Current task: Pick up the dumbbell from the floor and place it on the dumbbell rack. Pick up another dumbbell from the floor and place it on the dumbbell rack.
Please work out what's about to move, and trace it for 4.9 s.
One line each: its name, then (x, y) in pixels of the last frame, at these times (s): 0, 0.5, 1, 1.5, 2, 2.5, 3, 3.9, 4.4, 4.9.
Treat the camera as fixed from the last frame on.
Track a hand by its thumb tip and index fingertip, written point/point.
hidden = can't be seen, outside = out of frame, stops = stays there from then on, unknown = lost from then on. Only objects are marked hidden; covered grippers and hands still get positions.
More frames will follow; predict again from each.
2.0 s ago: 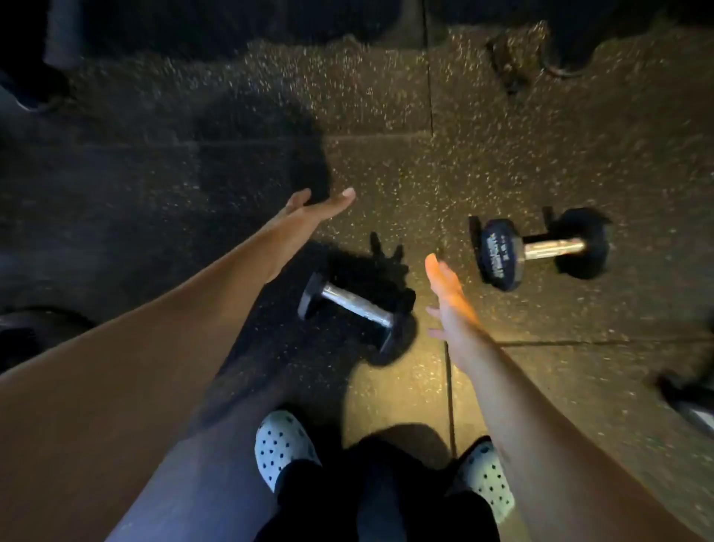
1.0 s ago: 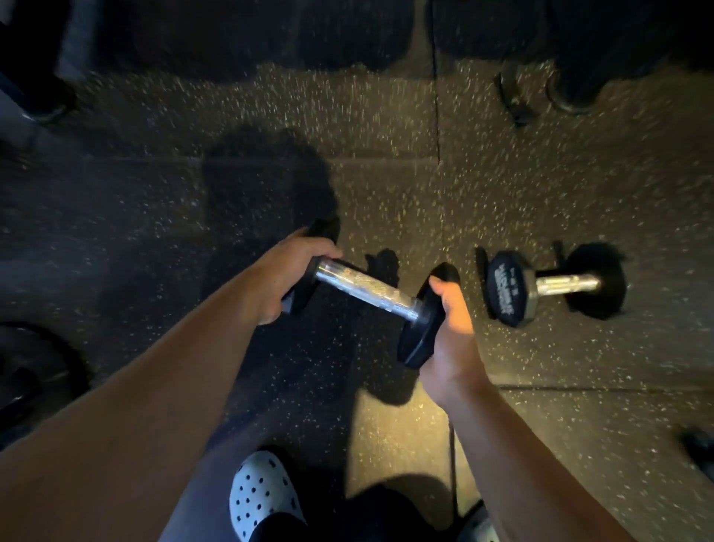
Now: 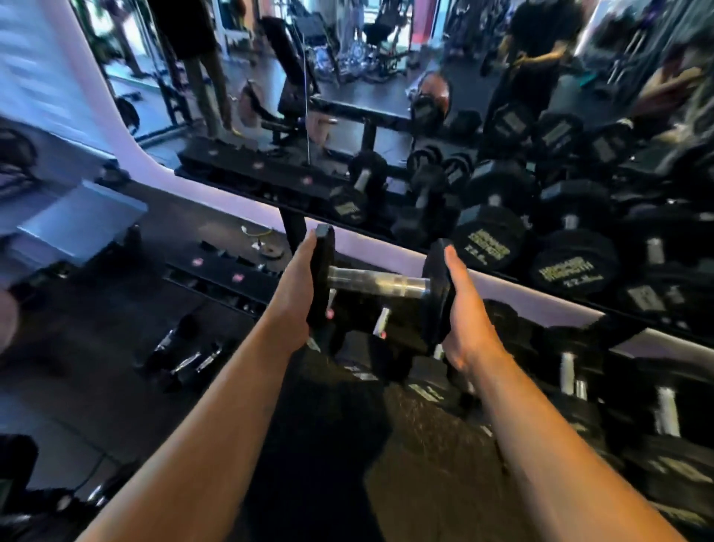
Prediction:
small black dumbbell with chrome handle: (379, 284) (308, 171) (285, 118) (238, 103) (206, 117) (208, 131) (207, 130) (231, 94) hidden hidden
left hand: (322, 237)/(348, 263) (259, 159)/(285, 179) (239, 118)/(260, 130) (205, 111)/(214, 129) (181, 131)/(191, 136) (188, 143)/(193, 159) (182, 139)/(194, 157) (283, 100)/(284, 100) (423, 102)/(430, 107) (541, 169)/(553, 176)
right hand: (438, 246)/(419, 255) (349, 146)/(340, 158) (303, 89)/(299, 110) (256, 87)/(252, 87) (221, 99)/(224, 111) (216, 110)/(218, 125) (212, 108)/(216, 121) (333, 97)/(322, 103) (482, 128)/(468, 129) (600, 232)/(586, 225)

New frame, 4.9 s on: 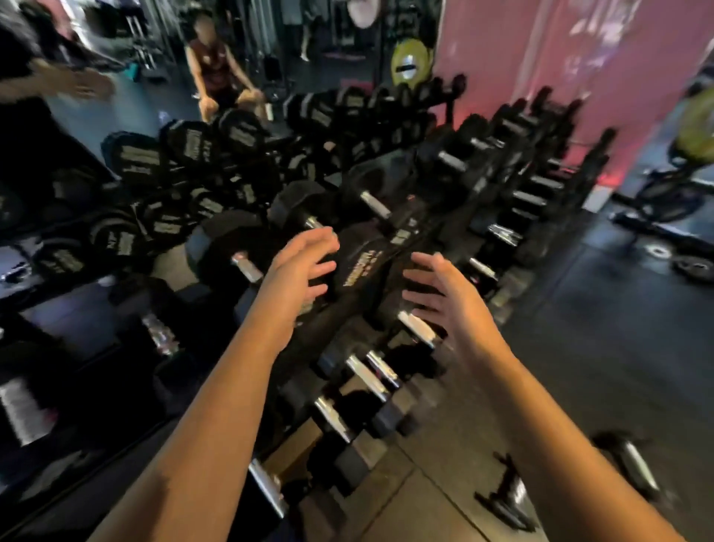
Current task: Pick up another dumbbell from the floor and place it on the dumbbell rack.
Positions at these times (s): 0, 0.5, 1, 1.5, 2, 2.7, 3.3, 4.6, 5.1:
small black dumbbell with chrome handle: (518, 492) (518, 492) (518, 492) (518, 492) (518, 492) (519, 487) (532, 438) (303, 460) outside
left hand: (327, 237)/(336, 231) (600, 265)/(571, 254) (602, 333)/(566, 331) (538, 379)/(517, 389) (498, 453)/(481, 473) (498, 482)/(505, 490) (504, 438)/(523, 437) (192, 510)/(252, 498) outside
right hand: (435, 257)/(411, 256) outside/(679, 272) outside/(688, 364) (608, 374)/(593, 376) (536, 432)/(530, 436) (515, 448)/(507, 459) (535, 399)/(528, 411) (319, 341)/(294, 389) outside

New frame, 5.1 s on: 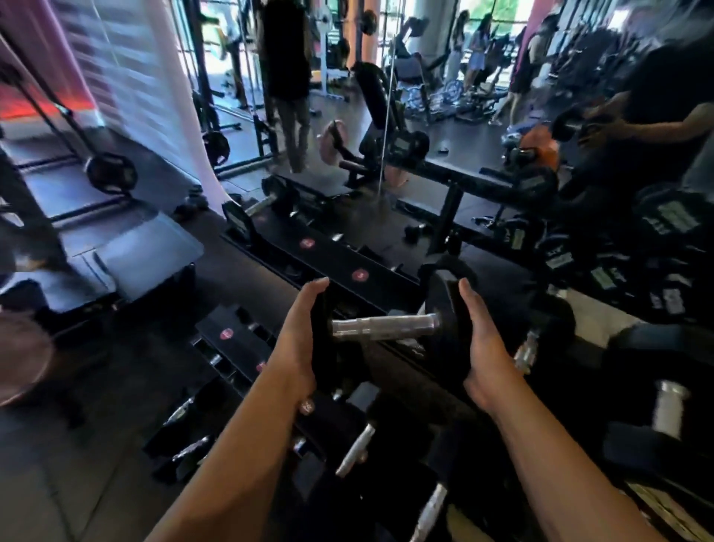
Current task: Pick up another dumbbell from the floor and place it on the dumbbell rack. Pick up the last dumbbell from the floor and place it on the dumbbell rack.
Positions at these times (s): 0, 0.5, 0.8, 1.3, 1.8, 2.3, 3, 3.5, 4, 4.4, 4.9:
small black dumbbell with chrome handle: (385, 327) (321, 238) (306, 223) (303, 225) stops
left hand: (333, 283)/(344, 318) (279, 221)/(290, 242) (271, 219)/(284, 237) (271, 217)/(285, 244) (271, 220)/(273, 239) (280, 201)/(265, 211) (473, 203)/(476, 206) outside unknown
right hand: (461, 276)/(445, 275) (353, 194)/(354, 211) (326, 182)/(326, 197) (315, 190)/(310, 208) (313, 199)/(309, 210) (353, 188)/(346, 200) (611, 241)/(591, 239) unknown

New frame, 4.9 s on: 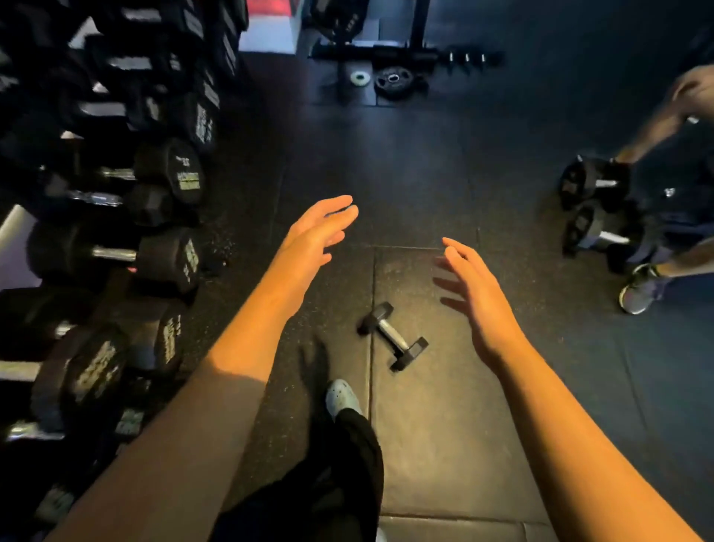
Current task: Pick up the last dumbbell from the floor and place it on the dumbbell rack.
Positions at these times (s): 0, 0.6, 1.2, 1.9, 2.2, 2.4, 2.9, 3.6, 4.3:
thicker black dumbbell with chrome handle: (393, 335) (393, 335) (394, 336) (394, 337) (395, 306) (387, 265) (259, 167) hidden hidden
left hand: (350, 208)/(354, 195) (389, 253)/(378, 251) (400, 301)/(388, 305) (389, 315)/(394, 308) (383, 285)/(385, 274) (370, 247)/(366, 231) (198, 145)/(158, 108) unknown
right hand: (448, 249)/(440, 237) (440, 303)/(437, 306) (430, 330)/(422, 340) (428, 336)/(413, 338) (435, 300)/(418, 305) (435, 251)/(421, 254) (320, 105)/(308, 93) unknown

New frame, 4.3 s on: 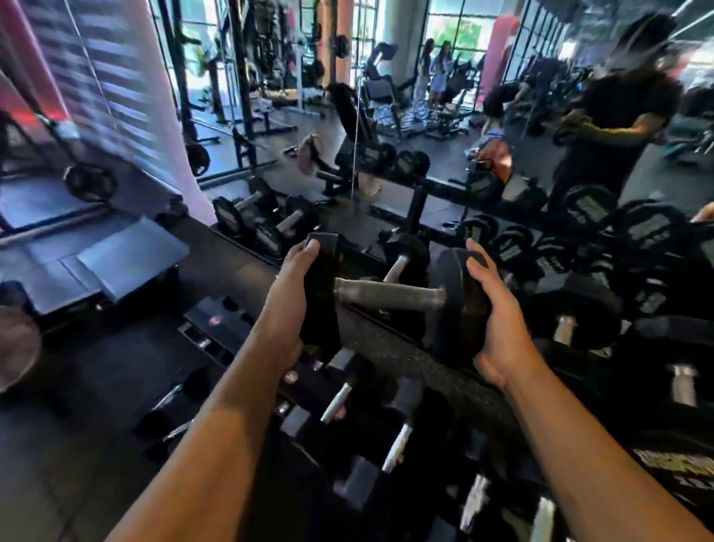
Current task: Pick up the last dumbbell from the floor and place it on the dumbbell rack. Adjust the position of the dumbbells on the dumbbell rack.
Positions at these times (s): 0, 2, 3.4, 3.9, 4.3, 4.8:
thicker black dumbbell with chrome handle: (388, 296) (334, 243) (325, 239) stops
left hand: (318, 247)/(337, 261) (307, 258)/(298, 269) (204, 169)/(197, 184) (200, 165)/(194, 183) (215, 169)/(199, 185) (226, 175)/(210, 198)
right hand: (466, 263)/(463, 241) (343, 209)/(334, 214) (286, 158)/(286, 156) (260, 150)/(263, 147) (266, 158)/(269, 158) (255, 173)/(262, 175)

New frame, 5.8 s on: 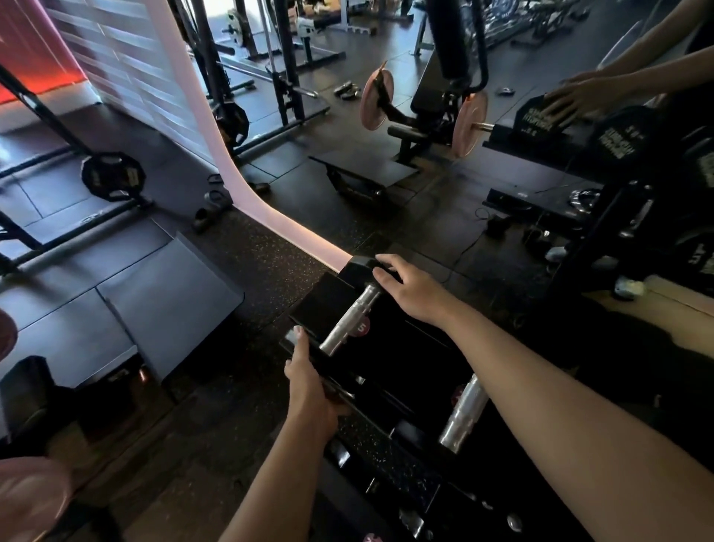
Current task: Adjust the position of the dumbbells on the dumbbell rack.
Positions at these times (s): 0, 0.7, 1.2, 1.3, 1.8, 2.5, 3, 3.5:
left hand: (305, 319)/(310, 343) (455, 390)/(394, 410) (446, 427)/(390, 414) (445, 415)/(386, 415) (526, 479)/(463, 502) outside/(558, 525) outside/(554, 532) (598, 541)/(552, 527)
right hand: (376, 271)/(375, 258) (488, 342)/(492, 328) (492, 345)/(498, 346) (491, 345)/(499, 337) (630, 362)/(611, 341) (665, 432)/(657, 419) (666, 433)/(654, 421) (661, 432)/(652, 417)

